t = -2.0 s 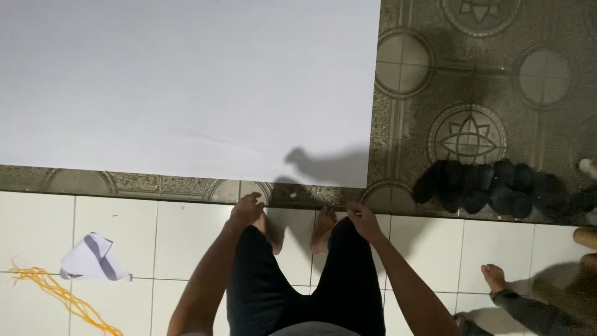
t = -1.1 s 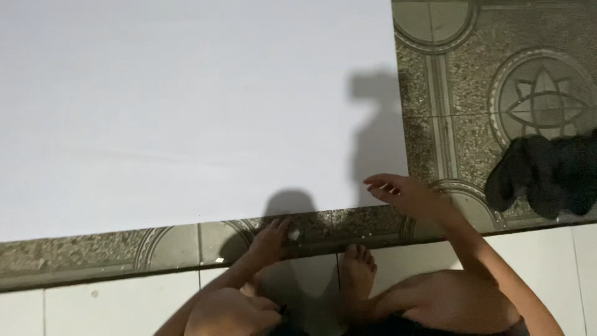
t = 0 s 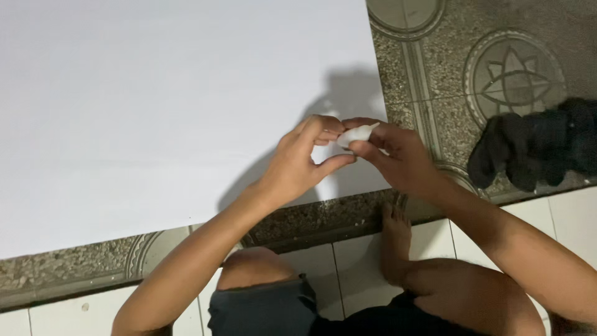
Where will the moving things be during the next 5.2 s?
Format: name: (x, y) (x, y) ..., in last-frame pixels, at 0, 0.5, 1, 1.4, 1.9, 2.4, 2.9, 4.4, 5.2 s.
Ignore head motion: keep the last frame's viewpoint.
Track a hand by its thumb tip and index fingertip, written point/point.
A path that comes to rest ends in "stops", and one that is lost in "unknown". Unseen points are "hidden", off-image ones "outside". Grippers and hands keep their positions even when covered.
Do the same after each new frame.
small white glue bottle: (355, 136) (391, 85) (412, 96) stops
large white banner sheet: (191, 112) (191, 112) (191, 112) (191, 112) (205, 127) (202, 134) (210, 134) (230, 132) (232, 129)
left hand: (351, 156)/(341, 127) (274, 172)/(273, 164) (280, 212)/(280, 195) (293, 201)/(292, 187) (287, 184)/(284, 172) (243, 209)/(246, 198) (219, 172)/(211, 174) (229, 159)/(211, 161) (228, 160)/(210, 162)
right hand: (357, 141)/(350, 129) (386, 92)/(379, 85) (408, 98)/(408, 98) (378, 177)/(375, 157) (368, 188)/(373, 162) (382, 173)/(369, 170) (380, 152)/(381, 150) (375, 152)/(388, 143) (372, 155)/(384, 127)

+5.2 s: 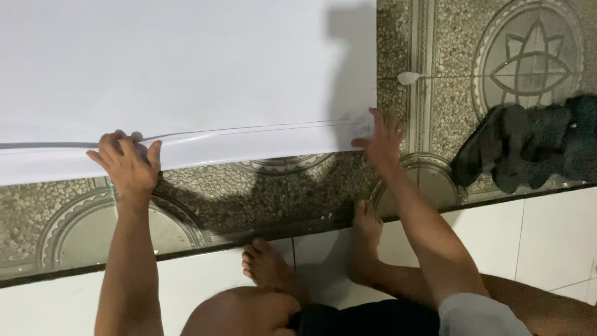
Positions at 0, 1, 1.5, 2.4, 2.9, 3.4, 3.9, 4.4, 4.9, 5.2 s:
small white glue bottle: (408, 78) (408, 78) (408, 78) (408, 78) (408, 78) (408, 78) (411, 77) (367, 51) (204, 87) (181, 105)
large white banner sheet: (187, 82) (181, 66) (205, 61) (199, 58) (202, 58) (166, 72) (169, 68) (168, 24) (166, 19) (169, 34)
left hand: (157, 144)/(134, 142) (161, 141)/(142, 138) (146, 156)/(125, 137) (136, 154)/(119, 129) (134, 151)/(119, 127) (138, 151)/(121, 122) (136, 147)/(125, 125) (133, 145)/(126, 135) (138, 148)/(126, 132) (137, 147)/(125, 132)
right hand: (350, 142)/(370, 110) (241, 177)/(233, 165) (209, 190)/(181, 171) (171, 194)/(142, 176) (185, 188)/(157, 170) (365, 145)/(353, 135) (402, 89)/(425, 80) (360, 54)/(372, 70) (208, 97)/(209, 81) (186, 110)/(184, 96)

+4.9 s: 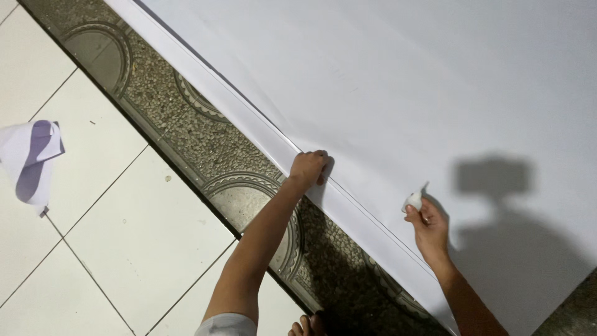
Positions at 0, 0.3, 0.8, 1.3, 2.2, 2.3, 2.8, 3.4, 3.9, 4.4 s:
small white glue bottle: (415, 200) (380, 190) (367, 185) (366, 189) (252, 119) (279, 134) (375, 188) (373, 196) (364, 191) (365, 192)
large white banner sheet: (410, 131) (402, 138) (403, 137) (404, 136) (404, 123) (408, 125) (409, 118) (403, 113) stops
left hand: (319, 181)/(324, 168) (320, 181)/(324, 167) (324, 182)/(321, 170) (325, 182)/(322, 170) (248, 135)/(248, 121) (263, 148)/(266, 112) (323, 184)/(331, 163) stops
right hand: (408, 205)/(416, 196) (378, 194)/(383, 184) (362, 189)/(369, 179) (363, 193)/(370, 184) (297, 159)/(302, 145) (298, 158)/(303, 144) (369, 192)/(377, 184) (368, 199)/(375, 191) (361, 194)/(366, 185) (361, 196)/(368, 184)

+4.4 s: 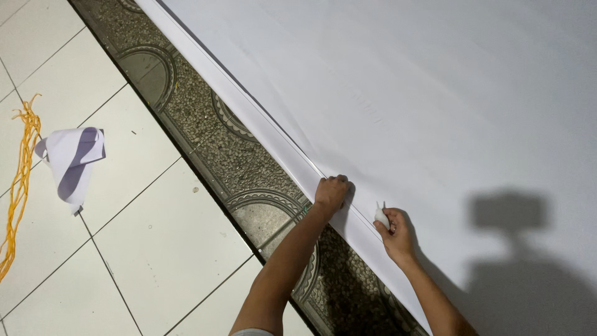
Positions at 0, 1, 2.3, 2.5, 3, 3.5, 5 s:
small white glue bottle: (382, 217) (385, 217) (388, 220) (388, 220) (386, 221) (386, 220) (397, 225)
large white banner sheet: (420, 145) (422, 147) (425, 144) (424, 146) (424, 146) (424, 144) (428, 156)
right hand: (377, 221)/(385, 210) (380, 220)/(388, 211) (381, 223)/(391, 214) (381, 223)/(391, 214) (380, 223)/(389, 216) (379, 223)/(389, 215) (395, 231)/(402, 220)

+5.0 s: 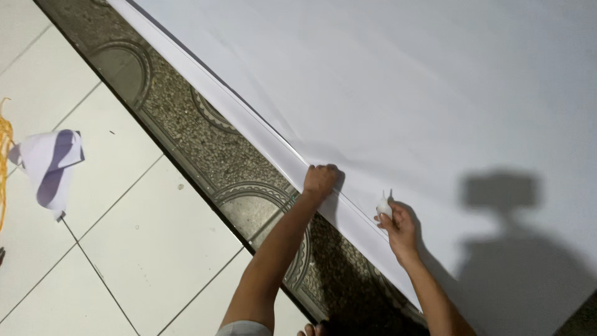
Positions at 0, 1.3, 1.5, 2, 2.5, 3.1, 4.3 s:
small white glue bottle: (384, 208) (372, 202) (358, 227) (348, 239) (393, 281) outside (366, 207)
large white banner sheet: (410, 138) (417, 182) (418, 181) (413, 181) (409, 185) (399, 183) (397, 182)
left hand: (328, 183)/(332, 170) (330, 189)/(330, 179) (328, 188)/(326, 180) (335, 198)/(336, 176) (336, 200)/(338, 177) (339, 201)/(340, 178) (332, 191)/(332, 183)
right hand: (382, 215)/(389, 204) (371, 204)/(375, 197) (354, 231)/(359, 223) (348, 244)/(353, 237) (389, 288)/(394, 278) outside (363, 210)/(368, 205)

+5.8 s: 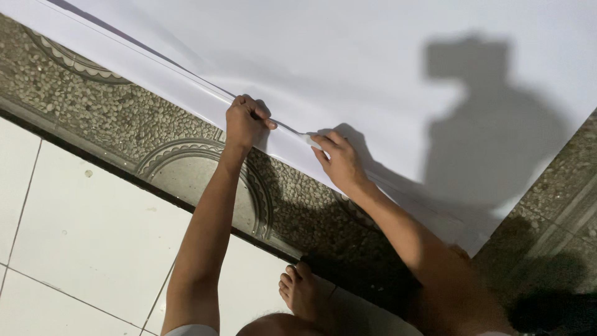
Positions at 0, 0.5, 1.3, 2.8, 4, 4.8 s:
small white glue bottle: (312, 141) (382, 181) (479, 233) (539, 237) (533, 235) (533, 235)
large white banner sheet: (340, 95) (336, 100) (340, 112) (342, 113) (334, 107) (331, 102)
left hand: (275, 122)/(265, 120) (273, 121)/(271, 118) (276, 124)/(268, 119) (263, 127)/(273, 121) (270, 129)/(267, 115) (267, 120)/(262, 116)
right hand: (313, 147)/(310, 138) (385, 187)/(380, 178) (481, 238)/(480, 224) (534, 238)/(547, 241) (492, 239)/(484, 241) (456, 255)/(455, 227)

